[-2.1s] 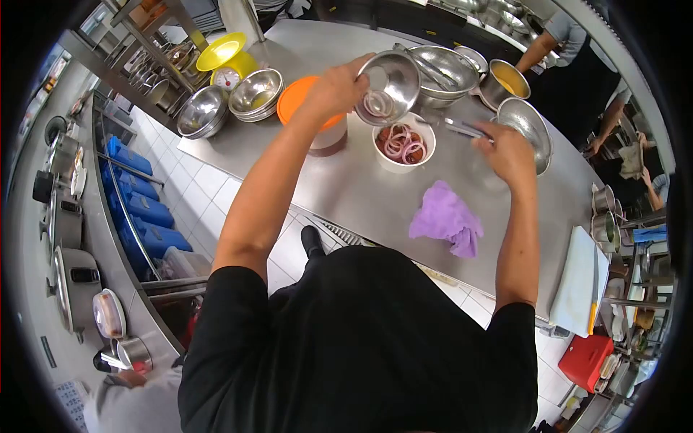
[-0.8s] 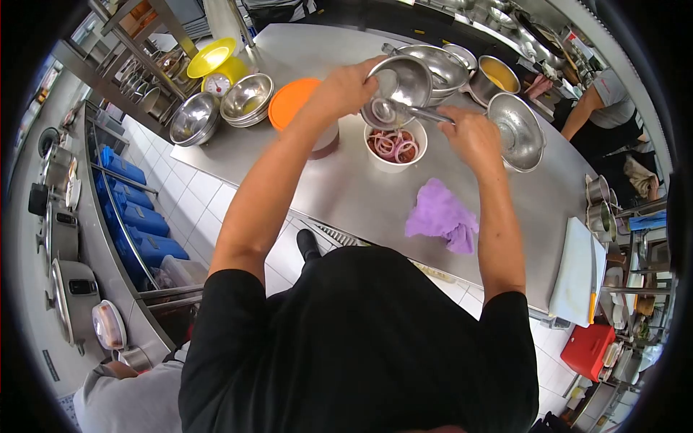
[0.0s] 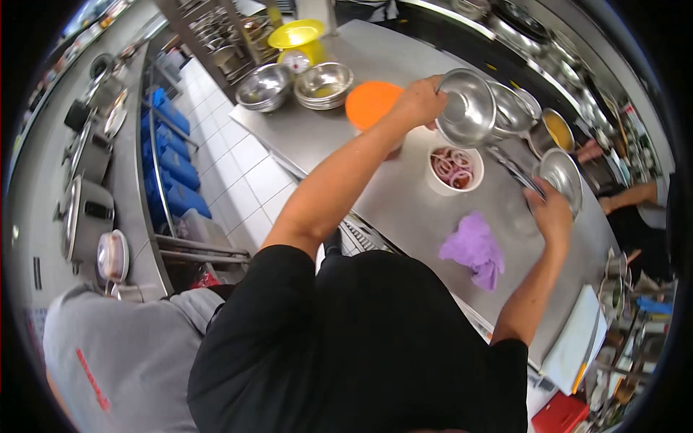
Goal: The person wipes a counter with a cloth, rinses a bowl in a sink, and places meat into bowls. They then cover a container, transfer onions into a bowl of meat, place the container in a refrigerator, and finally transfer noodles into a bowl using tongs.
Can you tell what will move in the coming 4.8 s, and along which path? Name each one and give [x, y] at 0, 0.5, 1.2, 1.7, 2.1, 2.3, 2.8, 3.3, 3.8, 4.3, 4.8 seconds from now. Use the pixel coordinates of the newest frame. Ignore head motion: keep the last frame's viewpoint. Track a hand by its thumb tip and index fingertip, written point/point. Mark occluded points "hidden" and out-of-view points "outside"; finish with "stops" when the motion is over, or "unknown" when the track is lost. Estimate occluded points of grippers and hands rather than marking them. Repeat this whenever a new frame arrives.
small steel bowl: [465, 107] [324, 62] [324, 81] stops
metal tongs: [515, 171] [562, 201] [556, 205] stops
white paper bowl of meat and onions: [455, 168] [455, 168] [455, 168] [488, 188] [536, 333] outside outside hidden hidden hidden hidden
purple cloth: [474, 249] [474, 249] [474, 249] [474, 249] [484, 265] [507, 211] [500, 214] [523, 270] [503, 200] [435, 132] [435, 132]
plastic container with orange lid: [377, 115] [377, 115] [377, 115] [377, 115] [377, 115] [377, 115] [377, 115] [377, 115] [377, 115] [383, 118] [335, 114]
left hand: [441, 95]/[443, 81] [318, 73]/[307, 70] [354, 158]/[348, 147] [437, 227]/[443, 221] [466, 254]/[487, 250] [499, 206]/[511, 195] [488, 224]/[497, 205] [521, 279]/[529, 256] [373, 175]/[375, 188] [331, 111]/[338, 122] [278, 149]/[285, 158]
right hand: [533, 192]/[538, 180] [563, 225]/[572, 218] [465, 201]/[478, 180] [488, 221]/[495, 219] [505, 347]/[509, 353] outside outside [480, 411]/[487, 409] [473, 203]/[495, 188] [411, 156]/[426, 122] [349, 147]/[365, 114]

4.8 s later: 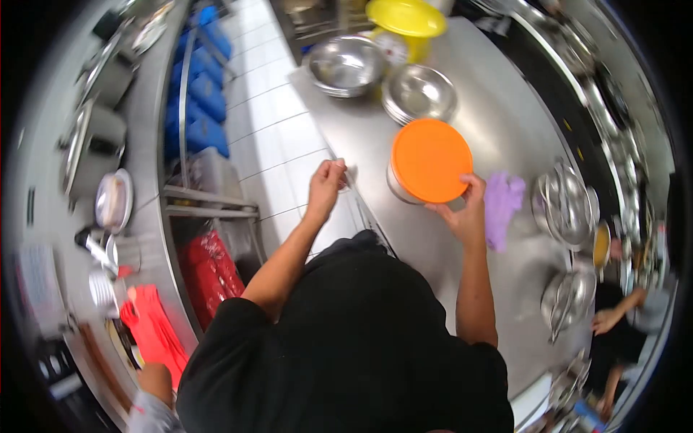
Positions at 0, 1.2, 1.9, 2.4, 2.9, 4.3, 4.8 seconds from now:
plastic container with orange lid: [430, 162] [155, 50] [146, 18] outside outside outside outside
left hand: [341, 159]/[346, 169] [147, 64]/[168, 47] [144, 30]/[151, 22] outside outside outside outside
right hand: [427, 204]/[460, 174] [158, 44]/[162, 24] [149, 6]/[142, 1] outside outside outside outside

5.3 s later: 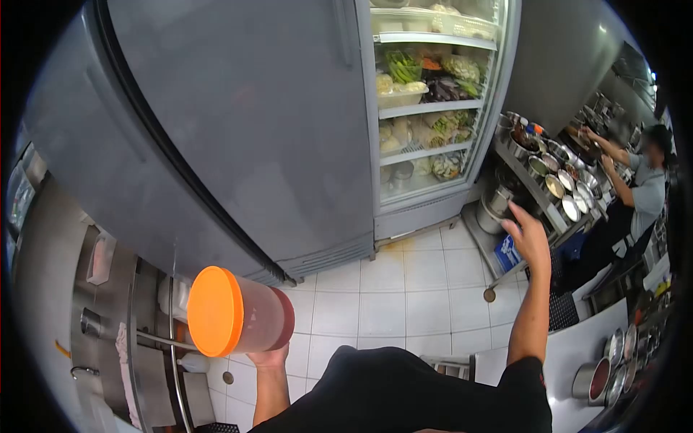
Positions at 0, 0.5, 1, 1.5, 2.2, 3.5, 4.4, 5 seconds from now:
plastic container with orange lid: [239, 314] [257, 246] [270, 219] [330, 182] [494, 106] hidden outside outside
glass refrigerator door: [433, 103] [436, 90] [424, 83] [437, 52] [577, 137] [529, 36] stops
left hand: [236, 319]/[251, 303] [255, 244]/[269, 236] [271, 220]/[283, 213] [337, 165]/[350, 160] [478, 108]/[491, 112] outside outside outside
right hand: [504, 227]/[510, 209] [374, 87]/[360, 75] [354, 79]/[347, 70] [417, 116]/[416, 111] [582, 176]/[613, 174] outside outside outside

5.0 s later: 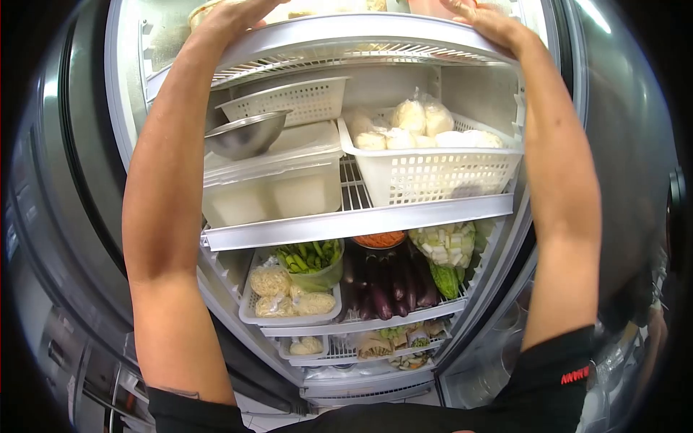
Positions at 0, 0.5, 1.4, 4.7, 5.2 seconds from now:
plastic container with orange lid: [435, 6] [453, 8] [488, 14] hidden hidden
left hand: [278, 14]/[279, 5] outside [226, 36]/[234, 35] unknown
right hand: [439, 2]/[453, 1] [459, 1]/outside outside unknown

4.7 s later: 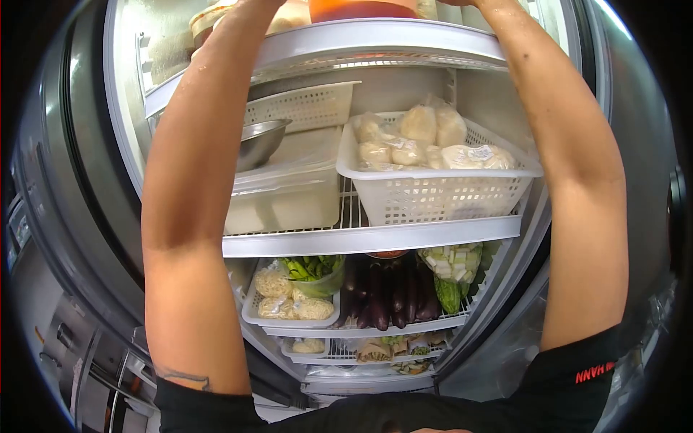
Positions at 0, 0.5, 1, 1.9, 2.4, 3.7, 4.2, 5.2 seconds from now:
glass refrigerator door: [639, 249] [639, 249] [639, 249] [639, 249] [639, 249] outside outside [364, 364]
clear tub of orange-red sauce: hidden hidden hidden [434, 12] hidden outside outside hidden

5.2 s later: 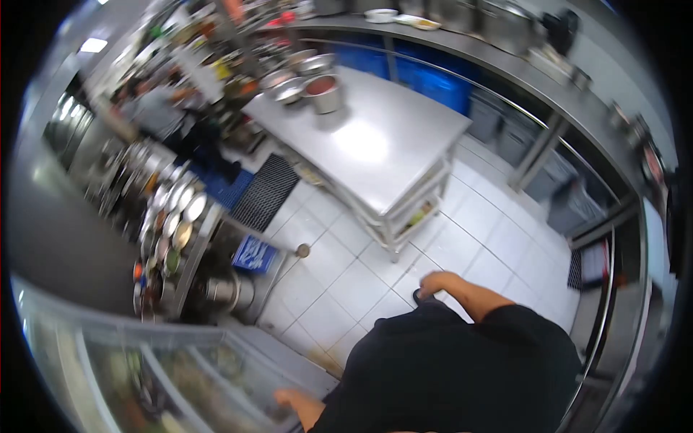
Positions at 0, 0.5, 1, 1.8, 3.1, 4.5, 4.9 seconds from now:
glass refrigerator door: [162, 379] [258, 352] [258, 352] [258, 352] hidden hidden hidden
left hand: [297, 357]/[288, 369] [386, 321]/[375, 323] [471, 201]/[464, 197] [473, 94]/[470, 93] [406, 38]/[407, 41] [422, 24]/[418, 24] [421, 22]/[418, 23]
right hand: [419, 297]/[426, 291] [510, 283]/[513, 280] [534, 276]/[534, 277] [534, 175]/[533, 178] [459, 34]/[461, 36] [436, 26]/[434, 28] [436, 26]/[434, 28]

